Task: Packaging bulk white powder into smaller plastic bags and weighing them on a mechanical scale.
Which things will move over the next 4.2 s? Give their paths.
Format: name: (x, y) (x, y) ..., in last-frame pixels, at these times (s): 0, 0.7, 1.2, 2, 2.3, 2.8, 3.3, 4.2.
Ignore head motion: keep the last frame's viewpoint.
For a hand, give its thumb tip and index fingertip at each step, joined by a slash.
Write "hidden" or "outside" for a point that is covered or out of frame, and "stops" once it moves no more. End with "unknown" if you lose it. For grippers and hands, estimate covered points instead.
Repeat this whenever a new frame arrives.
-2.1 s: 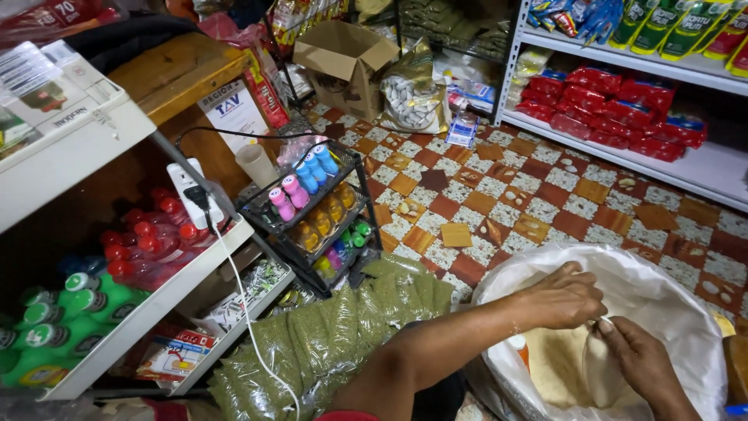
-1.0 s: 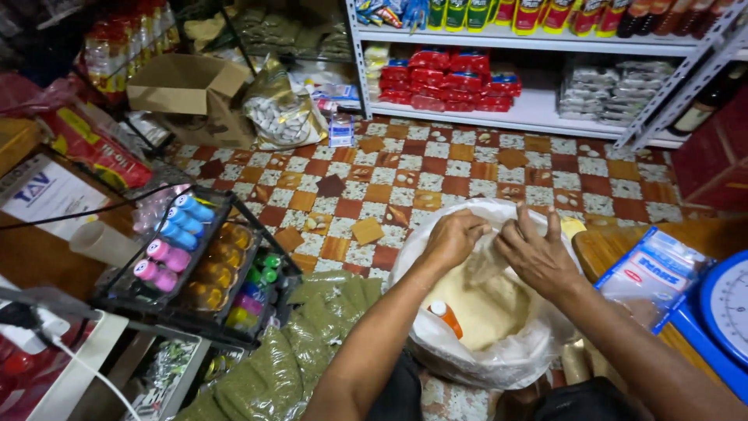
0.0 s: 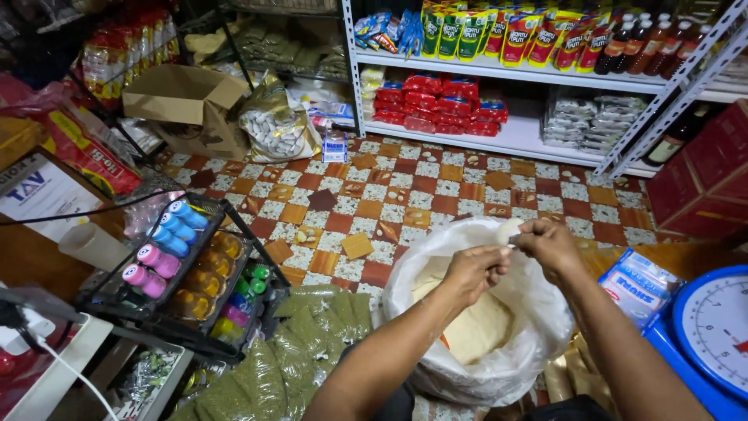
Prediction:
clear plastic bag filled with white powder: (505, 236) (492, 260) (493, 257) (487, 269) (490, 271) (493, 271) (494, 268) (486, 271)
left hand: (506, 252)/(507, 250) (493, 243)/(498, 242) (499, 232)/(502, 232) (492, 241)/(483, 227) (498, 243)/(492, 241) (496, 241)/(493, 245) (508, 252)/(510, 238) (501, 257)/(507, 248)
right hand: (516, 240)/(516, 234) (503, 248)/(498, 240) (508, 238)/(509, 239) (499, 248)/(497, 235) (506, 248)/(506, 236) (506, 247)/(508, 238) (514, 243)/(515, 236) (508, 257)/(510, 251)

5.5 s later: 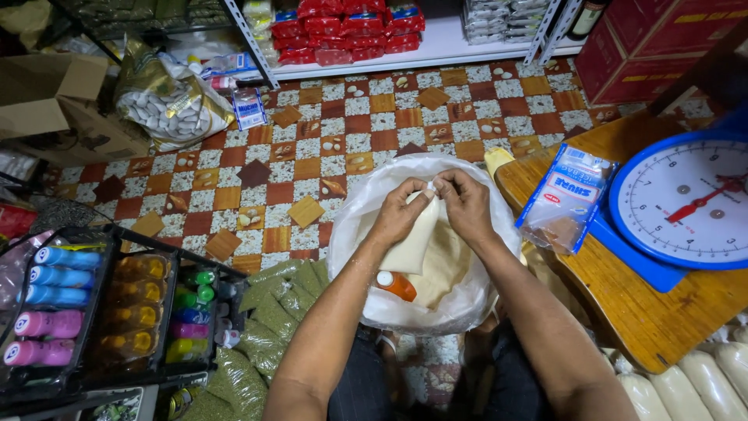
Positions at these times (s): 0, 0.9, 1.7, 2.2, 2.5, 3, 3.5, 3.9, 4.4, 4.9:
clear plastic bag filled with white powder: (413, 237) (421, 243) (416, 217) (418, 224) (419, 224) (428, 213) (440, 203) (463, 199) (458, 222) (448, 230)
left hand: (430, 193)/(431, 190) (439, 199)/(441, 196) (401, 175)/(395, 180) (393, 178)/(387, 186) (388, 176)/(386, 179) (383, 174)/(381, 178) (383, 183)/(380, 180) (399, 212)/(401, 206) (414, 239)/(416, 243) (406, 244)/(411, 250)
right hand: (439, 179)/(435, 180) (444, 166)/(442, 169) (427, 254)/(426, 221) (436, 260)/(432, 227) (441, 259)/(434, 225) (456, 246)/(450, 211) (478, 225)/(478, 180) (499, 196)/(499, 179) (475, 226)/(492, 192) (464, 235)/(473, 196)

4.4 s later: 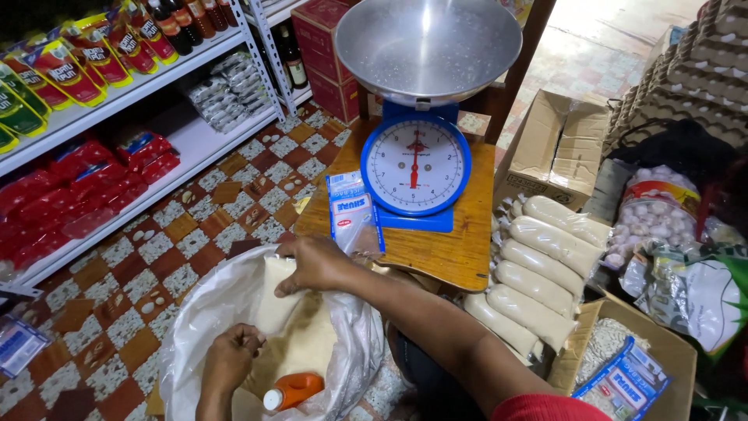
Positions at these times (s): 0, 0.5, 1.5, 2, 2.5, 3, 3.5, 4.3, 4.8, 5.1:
clear plastic bag filled with white powder: (276, 297) (275, 308) (277, 313) (283, 311) (291, 321) (288, 295) (290, 258) (547, 242) (544, 265) (535, 283)
left hand: (258, 338)/(263, 339) (257, 346)/(267, 347) (296, 327)/(283, 306) (300, 336)/(290, 312) (294, 349)/(288, 326) (252, 328)/(247, 313) (171, 325)/(165, 343) (189, 315)/(197, 333) (203, 315)/(213, 333) (204, 317)/(214, 334)
right hand: (278, 297)/(277, 256) (279, 308)/(264, 272) (285, 310)/(263, 295) (283, 305)/(268, 274) (298, 309)/(273, 296) (292, 280)/(283, 269) (319, 240)/(302, 222) (581, 234)/(581, 223) (570, 258)/(572, 252) (560, 284)/(579, 292)

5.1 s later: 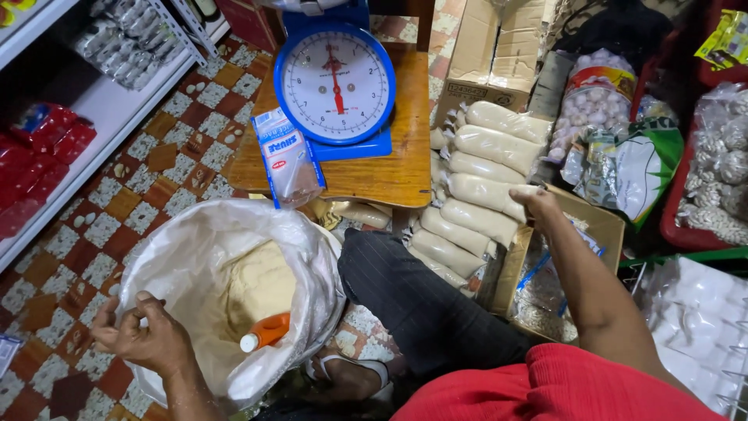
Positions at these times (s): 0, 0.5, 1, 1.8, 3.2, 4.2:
clear plastic bag filled with white powder: (486, 194) (486, 200) (483, 186) (483, 196) (483, 196) (475, 212)
left hand: (139, 296)/(158, 309) (145, 293)/(166, 304) (150, 290)/(165, 300) (161, 286)/(171, 299) (168, 284)/(177, 296) (170, 285)/(180, 297)
right hand: (508, 191)/(526, 195) (507, 200)/(528, 193) (509, 169)/(526, 169) (528, 135)/(540, 128) (497, 237)/(494, 208) (500, 209)/(480, 200)

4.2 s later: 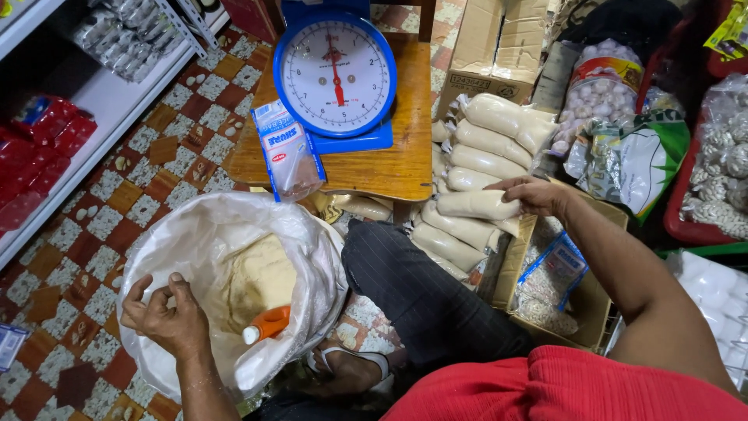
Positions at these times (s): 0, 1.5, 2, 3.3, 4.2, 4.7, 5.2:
clear plastic bag filled with white powder: (477, 205) (441, 232) stops
blue-printed pack of plastic bags: (288, 151) (276, 157) (272, 183) (320, 208) (313, 209) (298, 199) (266, 174)
empty clear plastic bag: hidden hidden hidden hidden (343, 141) (363, 115) (411, 129)
left hand: (172, 277)/(183, 289) (214, 263)/(192, 250) (270, 243)/(226, 222) (299, 239)/(290, 233) (292, 245)/(291, 237) (280, 241)/(277, 234) (276, 208)/(263, 199)
right hand: (502, 201)/(483, 192) (298, 190)/(296, 180) (274, 145)/(270, 138) (340, 213)/(307, 186) (339, 156)/(330, 142) (380, 102)/(382, 93) (429, 121)/(430, 104)

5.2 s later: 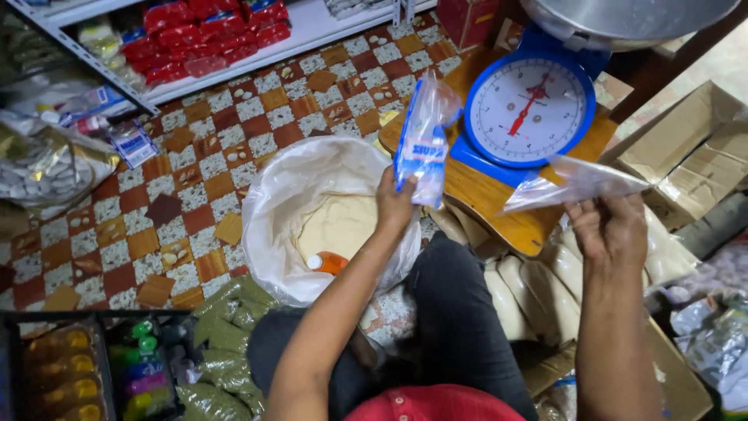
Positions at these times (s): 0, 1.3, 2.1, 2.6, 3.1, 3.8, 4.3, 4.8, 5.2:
blue-printed pack of plastic bags: (423, 146) (447, 145) stops
empty clear plastic bag: (579, 185) (337, 199) (341, 198) (339, 202) (338, 201) (319, 182) (333, 188) (332, 185) (331, 194)
left hand: (414, 177)/(407, 164) (331, 189)/(314, 166) (290, 168)/(296, 162) (301, 175)/(286, 159) (286, 177)/(273, 153) (301, 188)/(295, 183) (331, 194)/(327, 190) (318, 191)/(319, 185) (317, 192)/(315, 182)
right hand: (602, 187)/(613, 174) (335, 166)/(343, 165) (336, 171)/(322, 173) (333, 185)/(333, 183) (330, 180)/(332, 179) (325, 173)/(332, 155) (340, 178)/(341, 176) (344, 173)/(346, 170) (337, 187)/(335, 183)

